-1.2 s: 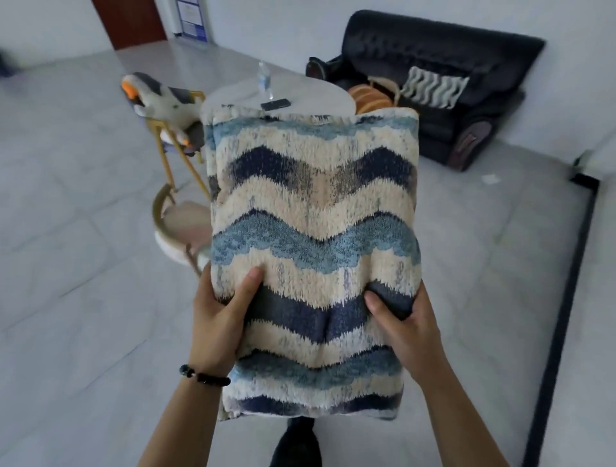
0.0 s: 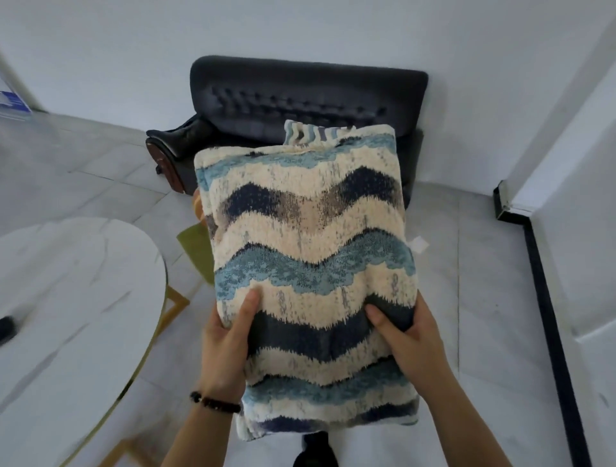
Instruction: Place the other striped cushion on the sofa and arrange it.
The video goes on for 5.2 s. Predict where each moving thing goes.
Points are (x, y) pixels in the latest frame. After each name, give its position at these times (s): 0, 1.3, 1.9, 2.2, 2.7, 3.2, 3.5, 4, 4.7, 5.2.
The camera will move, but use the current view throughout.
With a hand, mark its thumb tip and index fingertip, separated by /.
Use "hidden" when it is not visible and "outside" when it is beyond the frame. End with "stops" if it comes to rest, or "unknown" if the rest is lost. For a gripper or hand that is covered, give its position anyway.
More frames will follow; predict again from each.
blue and cream zigzag striped cushion: (310, 279) (260, 62) (237, 53) (233, 69) (228, 103) (236, 133) (236, 133) (231, 121) (238, 118) (237, 116)
left hand: (264, 291)/(256, 283) (241, 68)/(239, 72) (217, 39)/(201, 45) (220, 50)/(207, 65) (217, 96)/(211, 102) (223, 134)/(222, 135) (224, 125)/(223, 125) (214, 113)/(214, 115) (227, 106)/(228, 107) (225, 101)/(226, 100)
right hand: (370, 310)/(384, 279) (281, 74)/(287, 62) (247, 56)/(251, 52) (238, 79)/(240, 75) (230, 103)/(231, 101) (239, 139)/(250, 139) (247, 130)/(254, 134) (249, 120)/(252, 122) (251, 109)/(255, 109) (254, 104)/(259, 105)

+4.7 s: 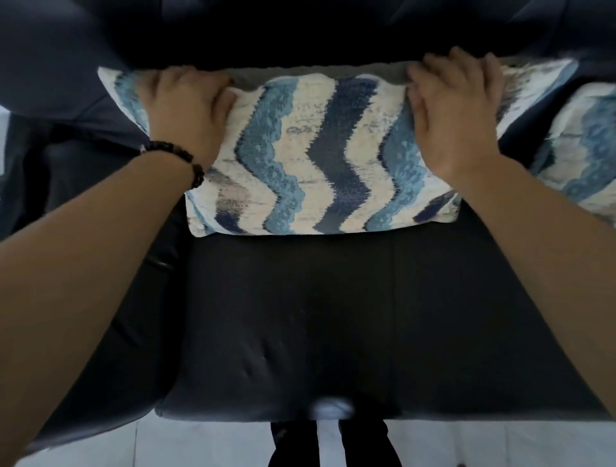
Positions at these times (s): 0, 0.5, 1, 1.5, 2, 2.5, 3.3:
blue and cream zigzag striped cushion: (329, 152) (327, 141) (319, 135) (322, 141) (326, 146) (328, 145) (328, 135)
left hand: (227, 86)/(225, 75) (206, 55)/(196, 33) (276, 119)/(253, 74) (276, 178)/(247, 129) (261, 219)/(263, 177) (207, 163)/(179, 169) (232, 78)/(182, 54)
right hand: (418, 87)/(418, 64) (443, 42)/(440, 24) (313, 127)/(322, 75) (366, 174)/(427, 119) (422, 216)/(406, 178) (414, 155)/(461, 155) (404, 79)/(469, 49)

